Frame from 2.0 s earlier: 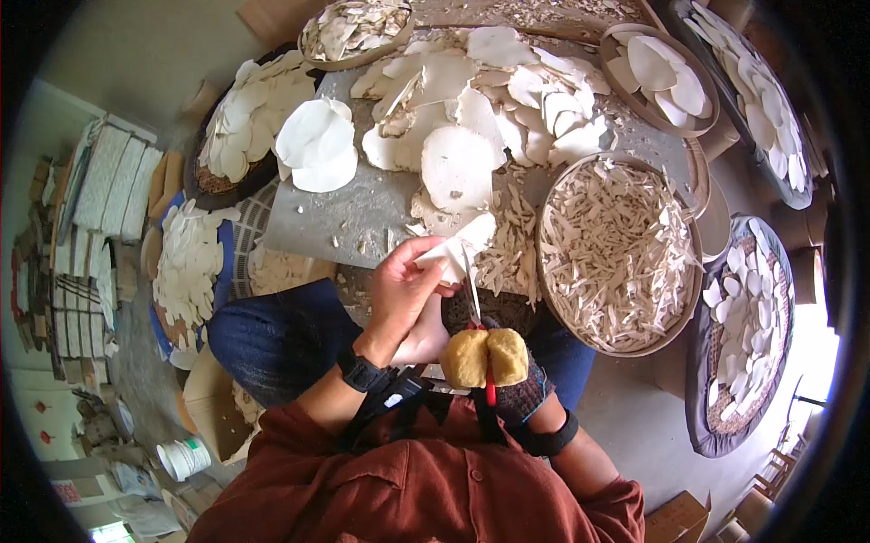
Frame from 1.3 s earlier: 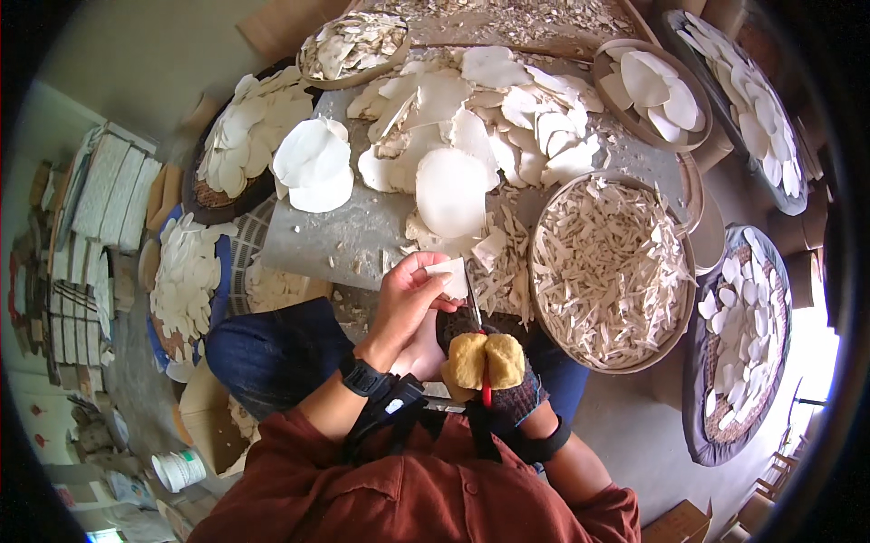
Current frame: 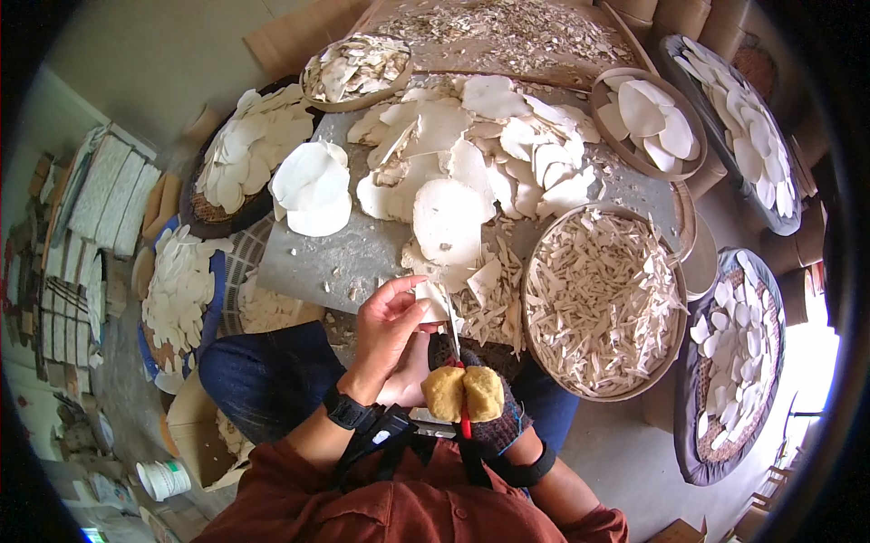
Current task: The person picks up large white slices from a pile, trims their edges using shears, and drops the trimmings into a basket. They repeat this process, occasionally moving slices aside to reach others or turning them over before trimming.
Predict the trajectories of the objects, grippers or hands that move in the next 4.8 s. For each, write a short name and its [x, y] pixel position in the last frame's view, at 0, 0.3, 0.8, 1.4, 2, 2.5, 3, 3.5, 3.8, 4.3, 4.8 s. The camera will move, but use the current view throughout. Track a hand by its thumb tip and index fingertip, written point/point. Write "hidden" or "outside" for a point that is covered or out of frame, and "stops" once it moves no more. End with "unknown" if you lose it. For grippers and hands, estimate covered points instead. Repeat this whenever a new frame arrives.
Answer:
red shears with yellow padded handles: [458, 367] [457, 370] [462, 370] [454, 385] [491, 396] [470, 424] [487, 411] [476, 361] [485, 353] [481, 360] [483, 371]
small white slice: [432, 303] [429, 304] [430, 311] [416, 336] [294, 319] hidden hidden hidden hidden hidden hidden
small angular white slice piece: [485, 281] [485, 281] [485, 281] [485, 281] [485, 281] [485, 281] [457, 280] [482, 303] [474, 295] [468, 297] [468, 314]
left hand: [426, 302]/[425, 279] [424, 305]/[426, 281] [426, 311]/[426, 289] [411, 330]/[416, 316] [287, 310]/[296, 302] [461, 276]/[458, 271] [456, 284]/[450, 263] [462, 299]/[452, 290] [468, 293]/[463, 285] [467, 301]/[463, 277] [465, 307]/[467, 294]
right hand: [442, 405]/[439, 384] [447, 398]/[440, 382] [447, 409]/[445, 386] [457, 407]/[440, 390] [484, 428]/[473, 410] [456, 457]/[461, 430] [483, 434]/[474, 424] [465, 379]/[453, 367] [461, 385]/[461, 366] [464, 386]/[457, 365] [466, 395]/[457, 383]

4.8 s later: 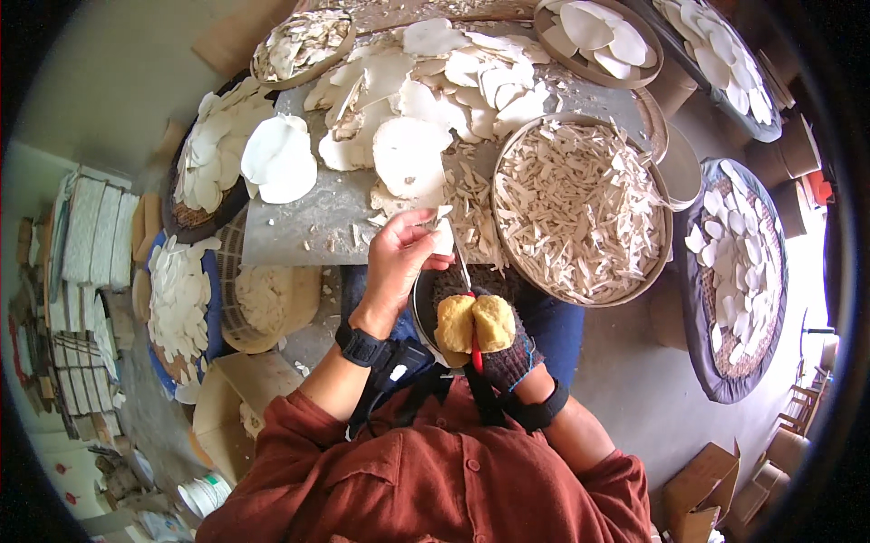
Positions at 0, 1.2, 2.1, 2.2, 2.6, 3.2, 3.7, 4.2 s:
red shears with yellow padded handles: [470, 296] [473, 373] [481, 377] [479, 377] [468, 374] [516, 352] [520, 298] [494, 311]
tiny white chip: hidden [366, 225] [448, 262] [446, 268] [432, 254] hidden hidden hidden
left hand: [436, 231]/[437, 220] [366, 228]/[371, 216] [447, 262]/[456, 258] [443, 263]/[455, 259] [427, 257]/[436, 260] unknown
right hand: [458, 323]/[448, 314] [466, 406]/[467, 375] [466, 405]/[479, 376] [465, 403]/[479, 375] [462, 390]/[468, 370] [497, 359]/[493, 346] [499, 346]/[500, 327] [479, 325]/[477, 313]

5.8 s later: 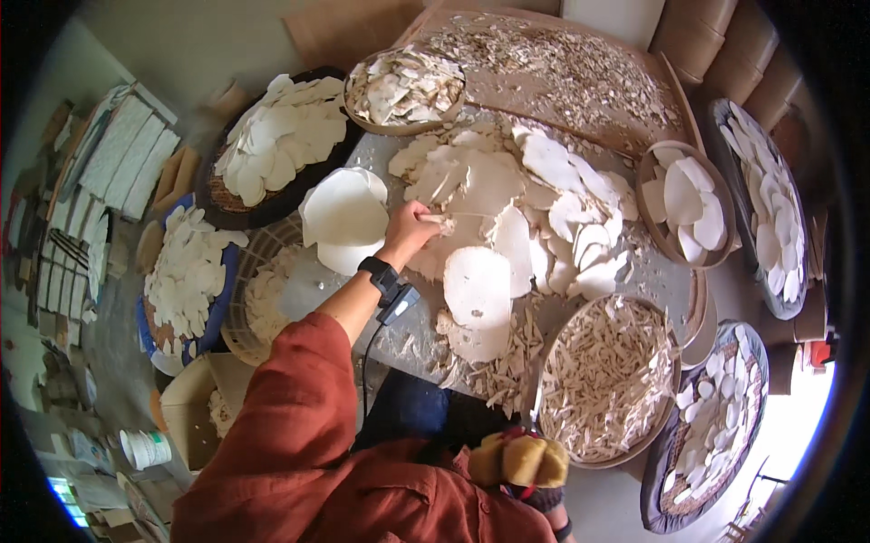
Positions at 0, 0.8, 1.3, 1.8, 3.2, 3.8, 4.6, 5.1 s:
red shears with yellow padded handles: [531, 434] [641, 430] [617, 409] [607, 410] [539, 466] [532, 481] [501, 427] [495, 417]
brown-edged slice scrap: [438, 221] [405, 64] hidden hidden hidden hidden hidden hidden
small white slice with brown edge: hidden hidden hidden hidden [476, 250] [470, 230] [492, 377] [492, 374]
left hand: [440, 227]/[428, 217] [401, 62]/[381, 56] [446, 156]/[432, 158] [438, 141]/[439, 141] [457, 261]/[456, 249] [462, 237]/[458, 222] [488, 378]/[478, 342] [491, 372]/[489, 344]
right hand: [521, 452]/[512, 436] [583, 412]/[581, 401] [574, 407]/[573, 400] [574, 412]/[574, 406] [537, 482]/[526, 468] [524, 470]/[516, 465] [489, 442]/[477, 434] [474, 436]/[474, 417]

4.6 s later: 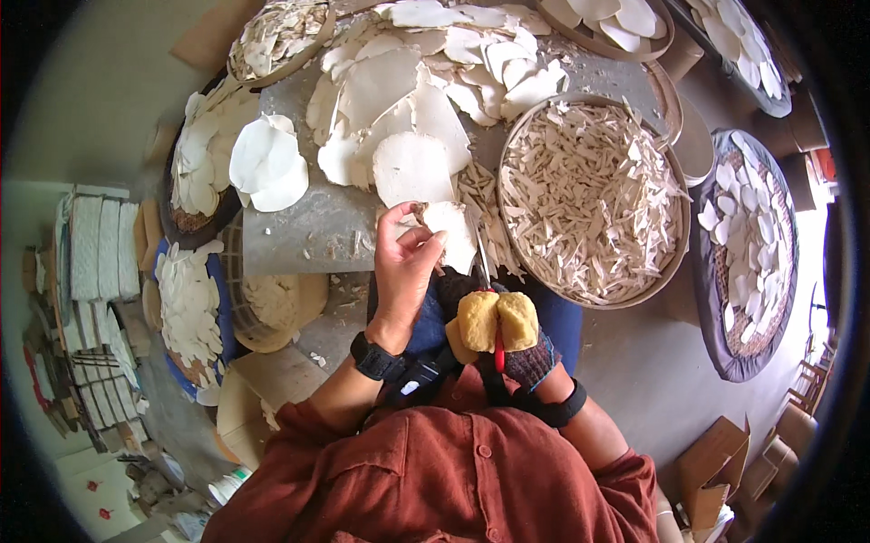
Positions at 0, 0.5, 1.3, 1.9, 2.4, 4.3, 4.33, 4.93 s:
red shears with yellow padded handles: [491, 292] [486, 286] [486, 280] [476, 292] [477, 288] [468, 299] [469, 300] [473, 312]
small white slice with brown edge: [450, 235] [451, 233] [442, 249] [428, 217] [445, 227] hidden hidden hidden
long ragged white slice: hidden hidden hidden hidden hidden [342, 181] [346, 184] [375, 221]
left hand: [443, 236]/[418, 204] [445, 230]/[435, 203] [441, 247]/[441, 216] [420, 216]/[406, 184] [438, 230]/[433, 195] [316, 177]/[313, 162] [322, 187]/[314, 171] [349, 263]/[360, 262]
right hand: [483, 314]/[467, 309] [469, 315]/[461, 294] [468, 304]/[463, 295] [462, 325]/[455, 311] [464, 317]/[461, 301] [458, 329]/[458, 308] [459, 331]/[458, 309] [467, 341]/[462, 323]

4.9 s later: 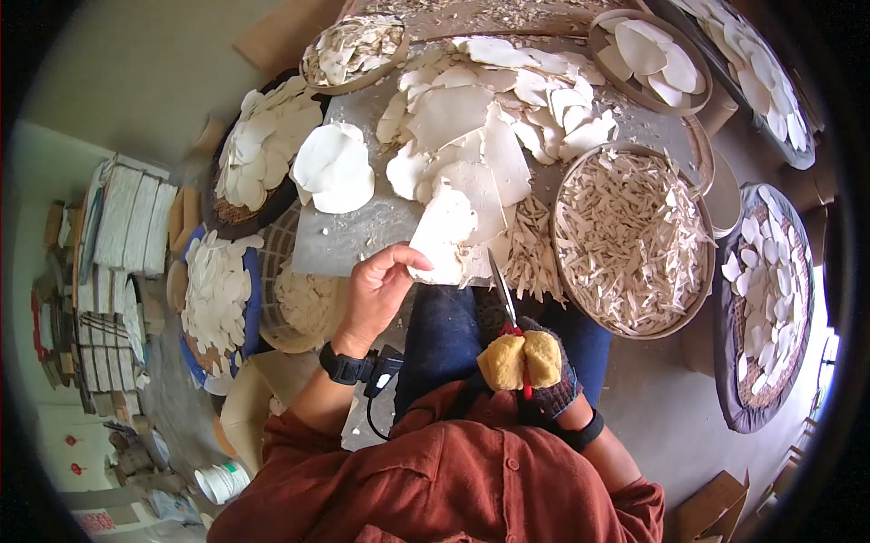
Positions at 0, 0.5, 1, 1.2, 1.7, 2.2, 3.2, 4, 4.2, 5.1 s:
red shears with yellow padded handles: [517, 331] [496, 336] [509, 341] [516, 338] [526, 307] [532, 305] [520, 305] [518, 302] [513, 307] [519, 301]
large oval white slice: [473, 197] [473, 197] [473, 202] [464, 205] [464, 256] [489, 266] [477, 255] [469, 243] [457, 239] [472, 269]
left hand: [412, 269]/[425, 269] [259, 380]/[260, 371] [464, 192]/[447, 164] [456, 179]/[445, 169] [432, 285]/[407, 248] [463, 306]/[426, 265] [465, 268]/[437, 218] [463, 252]/[437, 212] [457, 245]/[418, 212] [468, 275]/[455, 222]
right hand: [508, 357]/[504, 340] [493, 361]/[488, 348] [497, 370]/[502, 350] [502, 368]/[507, 350] [515, 329]/[500, 311] [547, 316]/[528, 304] [505, 322]/[493, 313] [503, 324]/[493, 319] [498, 336]/[493, 320] [506, 318]/[497, 318]

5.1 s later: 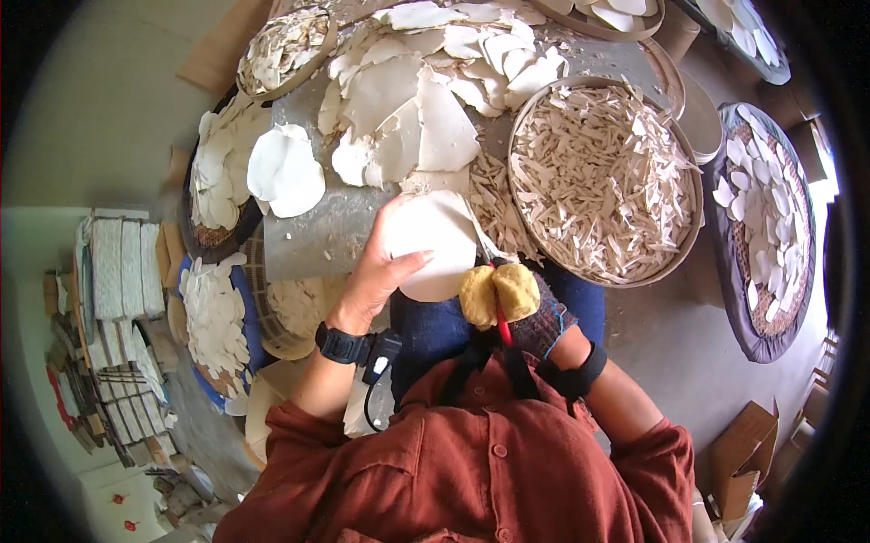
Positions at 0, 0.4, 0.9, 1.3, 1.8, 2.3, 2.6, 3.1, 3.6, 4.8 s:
red shears with yellow padded handles: [492, 267] [495, 275] [511, 266] [507, 263] [495, 277] [496, 280] [497, 274] [499, 273] [493, 293] [479, 308]
large oval white slice: [430, 246] [423, 251] [433, 226] [431, 229] [418, 230] [418, 240] [425, 246] [426, 250] [404, 238] [274, 156]
left hand: [428, 252]/[406, 200] [421, 257]/[410, 199] [417, 251]/[389, 204] [413, 246]/[395, 206] [411, 243]/[381, 202] [410, 250]/[381, 206] [416, 252]/[393, 205] [412, 255]/[391, 203] [388, 234]/[378, 193] [382, 182]/[366, 173]
right hand: [480, 289]/[473, 290] [480, 299]/[473, 297] [493, 304]/[486, 289] [490, 297]/[483, 289] [485, 306]/[476, 290] [485, 312]/[477, 299] [485, 307]/[480, 289] [488, 309]/[481, 289] [484, 333]/[482, 308] [473, 344]/[476, 324]

